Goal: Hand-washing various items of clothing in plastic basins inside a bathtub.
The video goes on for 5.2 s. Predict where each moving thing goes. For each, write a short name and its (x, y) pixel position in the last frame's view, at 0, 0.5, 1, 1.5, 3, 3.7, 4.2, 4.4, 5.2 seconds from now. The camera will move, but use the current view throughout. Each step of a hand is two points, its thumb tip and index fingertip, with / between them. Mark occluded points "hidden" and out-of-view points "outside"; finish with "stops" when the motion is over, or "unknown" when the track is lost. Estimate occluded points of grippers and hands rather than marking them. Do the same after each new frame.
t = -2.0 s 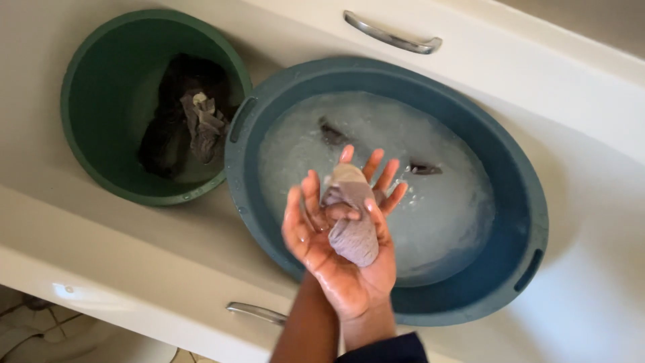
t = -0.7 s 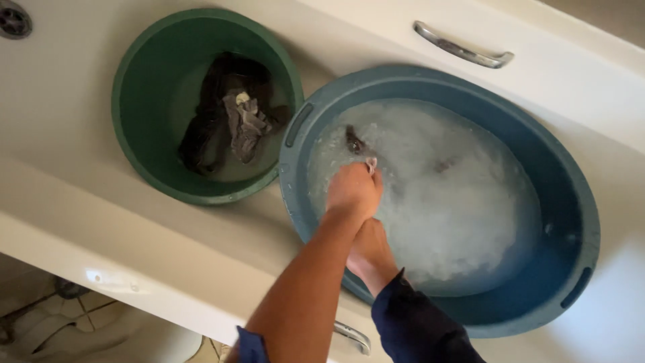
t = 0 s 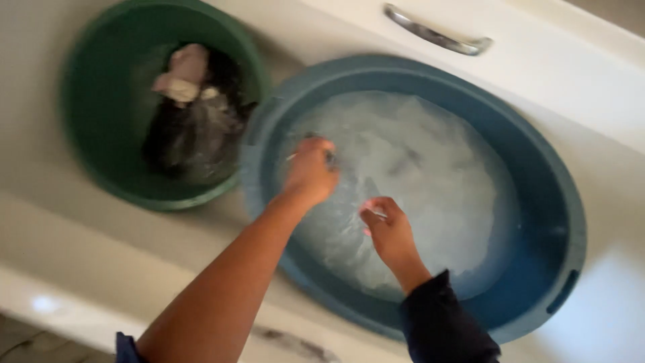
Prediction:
dark maroon sock: (322, 151) (340, 128) (391, 155) (414, 218) (445, 213) (460, 219) (439, 217) (418, 195) (273, 203)
left hand: (330, 170)/(326, 150) (345, 120)/(338, 115) (397, 154)/(380, 140) (435, 214)/(416, 189) (435, 166)/(414, 202) (470, 189)/(495, 173) (473, 182)/(469, 196) (437, 167)/(425, 189) (286, 120)/(281, 135)
right hand: (365, 211)/(367, 206) (386, 160)/(389, 153) (404, 194)/(396, 195) (429, 174)/(413, 177) (431, 196)/(416, 187) (426, 202)/(418, 205) (390, 207)/(399, 210) (370, 213)/(371, 215) (259, 210)/(305, 160)

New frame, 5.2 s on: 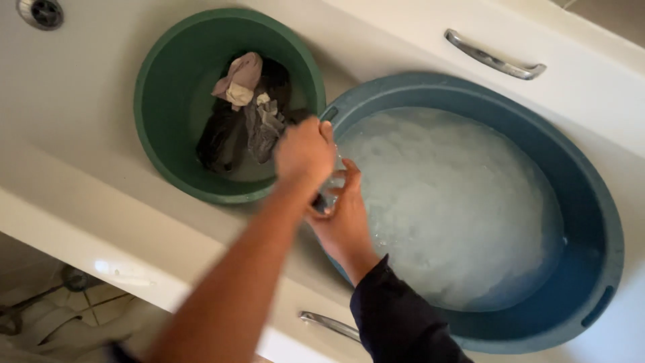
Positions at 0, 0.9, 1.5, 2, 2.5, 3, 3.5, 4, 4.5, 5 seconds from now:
dark maroon sock: (317, 200) (294, 115) stops
gray and black patterned sock: hidden hidden (471, 231) (430, 162) (413, 137) (426, 208) (436, 237) (438, 233) (450, 206) (432, 204)
left hand: (326, 124)/(320, 138) (383, 189)/(363, 164) (474, 229)/(475, 217) (405, 153)/(405, 141) (394, 167)/(387, 149) (422, 206)/(420, 182) (456, 243)/(440, 224) (453, 193)/(436, 188) (418, 167)/(459, 153) (460, 176)/(464, 183)
right hand: (302, 207)/(345, 161) (455, 222)/(468, 222) (479, 209)/(456, 209) (476, 192)/(471, 183) (434, 198)/(440, 194) (448, 228)/(434, 227) (448, 206)/(435, 204) (426, 232)/(413, 224) (459, 193)/(434, 183) (410, 208)/(415, 222)

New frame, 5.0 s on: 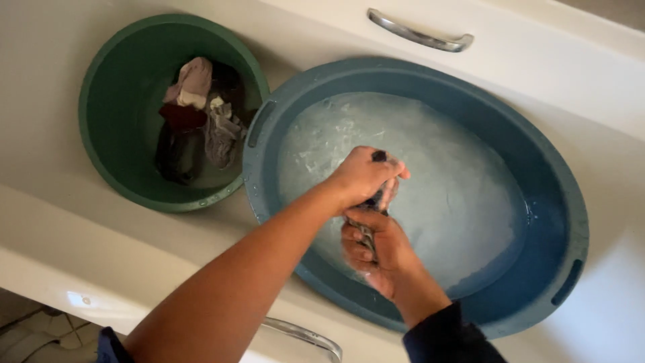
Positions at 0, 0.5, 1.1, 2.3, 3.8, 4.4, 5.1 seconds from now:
gray and black patterned sock: (371, 204) (357, 175) (195, 129) hidden (210, 114) stops
small black sock: (477, 198) (477, 198) (477, 198) hidden (349, 133) (275, 134) (203, 136)
left hand: (402, 171)/(408, 178) (379, 165)/(375, 180) (269, 147)/(264, 131) (383, 128)/(375, 128) (356, 131)/(360, 127) (272, 121)/(267, 132) (334, 166)/(340, 140)
right hand: (351, 210)/(356, 225) (335, 218)/(338, 216) (312, 189)/(335, 171) (396, 195)/(400, 187) (388, 182)/(383, 181) (348, 179)/(343, 179) (366, 172)/(363, 170)

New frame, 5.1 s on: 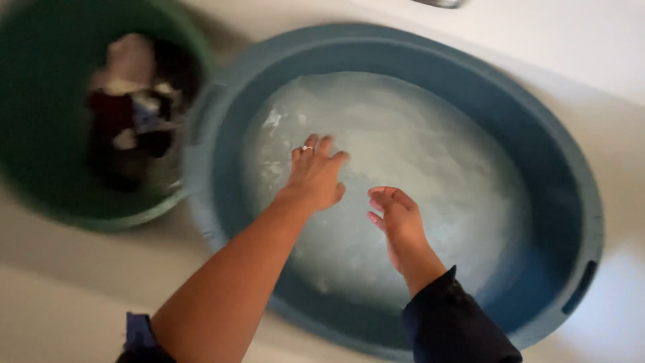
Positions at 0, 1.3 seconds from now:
left hand: (337, 187)/(343, 154) (366, 195)/(369, 189)
right hand: (377, 193)/(373, 191) (388, 232)/(386, 231)

